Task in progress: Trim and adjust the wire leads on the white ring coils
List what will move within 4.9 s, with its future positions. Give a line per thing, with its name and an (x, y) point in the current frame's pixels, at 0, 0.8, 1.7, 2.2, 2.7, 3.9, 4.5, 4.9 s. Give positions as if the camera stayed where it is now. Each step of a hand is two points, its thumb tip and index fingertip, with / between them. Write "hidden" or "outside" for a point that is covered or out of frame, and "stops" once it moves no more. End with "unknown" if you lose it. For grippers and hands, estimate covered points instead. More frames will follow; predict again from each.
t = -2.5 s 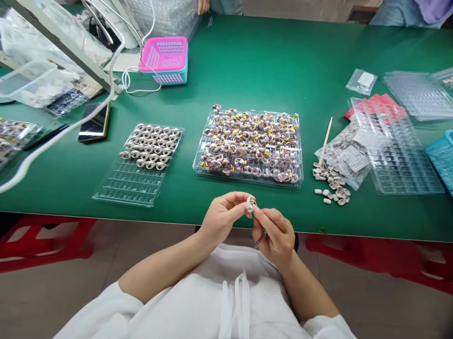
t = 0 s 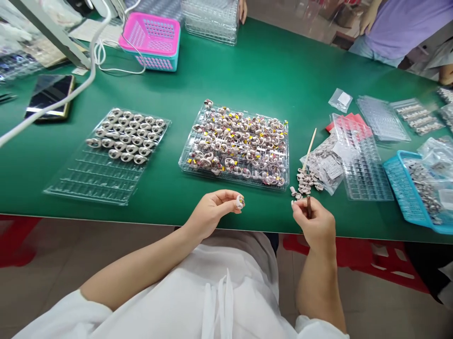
white ring coil: (240, 202) (241, 204) (236, 207) (237, 209) (238, 209) (242, 213) (238, 216) (234, 217)
metal tweezers: (309, 207) (262, 213) (270, 217) (260, 215) (264, 216) (267, 209) (258, 217) (255, 218)
small white plastic cap: (294, 203) hidden (246, 211) (243, 210) (243, 207) hidden hidden hidden
left hand: (243, 202)/(242, 202) (246, 204)/(244, 202) (241, 205)/(240, 204) (239, 207)/(241, 204) (238, 207)/(242, 204) (238, 212)/(248, 208) (239, 214)/(249, 209) (238, 215)/(242, 211)
right hand: (294, 205)/(294, 209) (253, 207)/(250, 204) (247, 214)/(248, 207) (244, 212)/(245, 204) (244, 212)/(247, 204) (245, 212)/(243, 205) (245, 215)/(241, 208) (241, 216)/(238, 210)

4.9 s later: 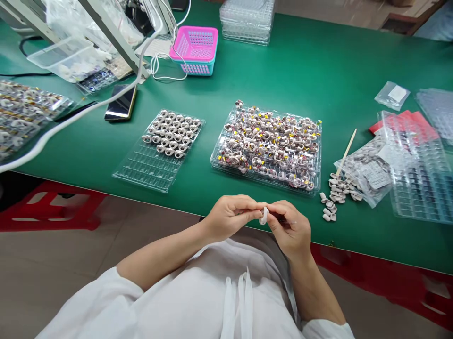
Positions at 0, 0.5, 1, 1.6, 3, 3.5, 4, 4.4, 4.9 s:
white ring coil: (264, 216) (266, 221) (281, 223) (271, 222) hidden (150, 147) stops
white ring coil: hidden hidden hidden hidden hidden hidden (258, 183) (269, 204) (266, 211)
metal tweezers: (282, 220) (276, 224) (300, 224) (297, 228) (291, 205) (264, 163) (276, 174) (294, 201) (286, 222)
left hand: (265, 215)/(269, 211) (271, 219)/(266, 204) (280, 245)/(292, 207) (272, 235)/(283, 208) (141, 150)/(152, 149) (234, 180)/(242, 177) (247, 198)/(249, 178) (262, 212)/(265, 203) (265, 214)/(263, 213)
right hand: (266, 216)/(264, 210) (267, 223)/(259, 212) (273, 224)/(267, 227) (265, 221)/(260, 223) (283, 200)/(277, 191) (258, 162)/(254, 157) (261, 179)/(264, 180) (276, 203)/(277, 203) (272, 221)/(268, 207)

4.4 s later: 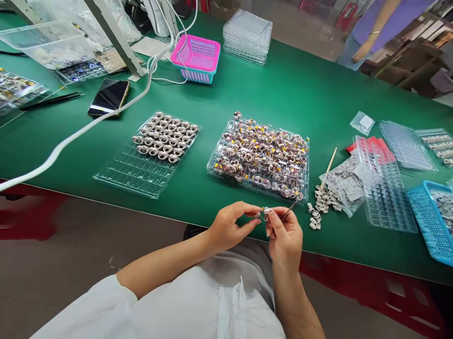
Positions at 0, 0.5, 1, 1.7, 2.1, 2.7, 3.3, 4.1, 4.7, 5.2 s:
white ring coil: (265, 213) (262, 220) (262, 220) (261, 220) (262, 218) (261, 221) (262, 218) (261, 224) (259, 232) (260, 239)
metal tweezers: (287, 211) (280, 231) (283, 229) (278, 226) (279, 219) (280, 229) (279, 230) (276, 239) (281, 243) (271, 255)
left hand: (258, 221)/(261, 212) (261, 223)/(258, 221) (263, 221)/(263, 215) (262, 221)/(265, 217) (261, 219)/(267, 212) (263, 221)/(265, 217) (264, 219)/(266, 217) (263, 227)/(263, 220) (262, 238)/(260, 223) (263, 234)/(264, 233)
right hand: (271, 212)/(272, 212) (266, 229)/(264, 216) (269, 225)/(265, 219) (265, 223)/(262, 217) (266, 220)/(262, 216) (265, 224)/(262, 218) (265, 222)/(263, 217) (265, 230)/(262, 224) (262, 235)/(260, 229) (269, 236)/(260, 230)

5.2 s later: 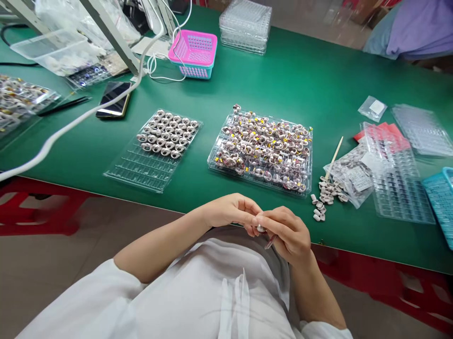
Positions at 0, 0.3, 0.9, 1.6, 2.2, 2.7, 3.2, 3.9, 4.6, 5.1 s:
white ring coil: (260, 228) (257, 223) (263, 223) (264, 212) (262, 211) (261, 208) (259, 209) (261, 207) (262, 209) (260, 213)
metal tweezers: (270, 243) (270, 232) (279, 210) (287, 209) (279, 220) (284, 209) (280, 215) (279, 209) (276, 211) (272, 213)
left hand: (262, 223)/(264, 223) (259, 223)/(261, 224) (264, 220)/(278, 224) (263, 211)/(271, 205) (268, 212)/(267, 208) (269, 208)/(266, 207) (269, 211)/(261, 206) (269, 210)/(263, 206) (272, 212)/(265, 209) (264, 223)/(262, 218)
right hand: (269, 226)/(258, 219) (268, 222)/(258, 214) (268, 220)/(263, 220) (271, 213)/(269, 213) (268, 215)/(265, 214) (267, 211)/(267, 210) (265, 213)/(261, 209) (267, 210)/(262, 208) (269, 213)/(265, 214) (265, 217)/(263, 219)

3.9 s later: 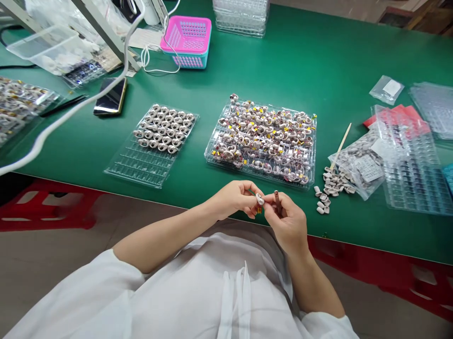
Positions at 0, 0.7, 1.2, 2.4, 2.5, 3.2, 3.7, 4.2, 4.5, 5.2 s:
metal tweezers: (278, 202) (275, 205) (271, 207) (272, 194) (271, 195) (271, 196) (267, 224) (259, 227) (260, 229) (290, 220)
left hand: (267, 204)/(262, 199) (270, 205)/(263, 203) (262, 217)/(260, 212) (259, 206)/(260, 201) (259, 206)/(260, 202) (258, 206)/(261, 202) (260, 208)/(260, 201) (260, 213)/(258, 206) (258, 203)/(262, 196) (261, 203)/(261, 199)
right hand: (266, 204)/(261, 202) (268, 207)/(263, 208) (264, 211)/(262, 213) (263, 202)/(261, 204) (263, 202)/(261, 205) (263, 202)/(260, 206) (262, 214)/(258, 210) (262, 218)/(254, 212) (266, 218)/(257, 209) (297, 210)/(285, 203)

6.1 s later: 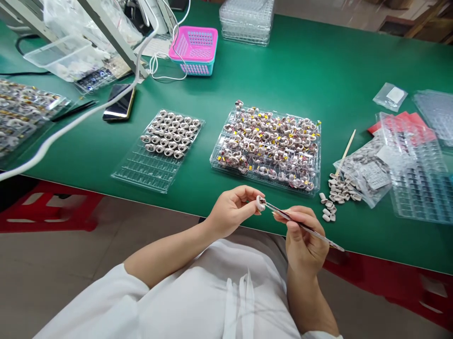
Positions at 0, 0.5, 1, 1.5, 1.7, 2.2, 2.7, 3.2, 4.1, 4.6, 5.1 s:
white ring coil: (260, 202) (262, 205) (262, 205) (263, 206) (263, 206) (262, 204) (260, 206) (268, 211) (272, 214) (269, 216) (267, 214)
metal tweezers: (304, 227) (279, 217) (297, 245) (302, 224) (301, 219) (300, 219) (306, 224) (290, 213) (291, 209) (290, 211) (286, 209)
left hand: (268, 203)/(264, 199) (268, 206)/(266, 202) (267, 206)/(267, 202) (261, 206)/(265, 201) (260, 205)/(266, 200) (259, 204)/(265, 199) (263, 206)/(264, 206) (277, 211)/(272, 210) (274, 215)/(277, 209) (275, 217)/(276, 211) (271, 215)/(274, 209)
right hand: (291, 223)/(291, 216) (286, 227)/(285, 224) (279, 231)/(280, 229) (291, 222)/(292, 216) (294, 216)/(294, 211) (290, 215)/(292, 210) (298, 222)/(296, 217) (269, 215)/(270, 206) (274, 211)/(272, 209) (272, 213)/(271, 211) (269, 211)/(269, 211)

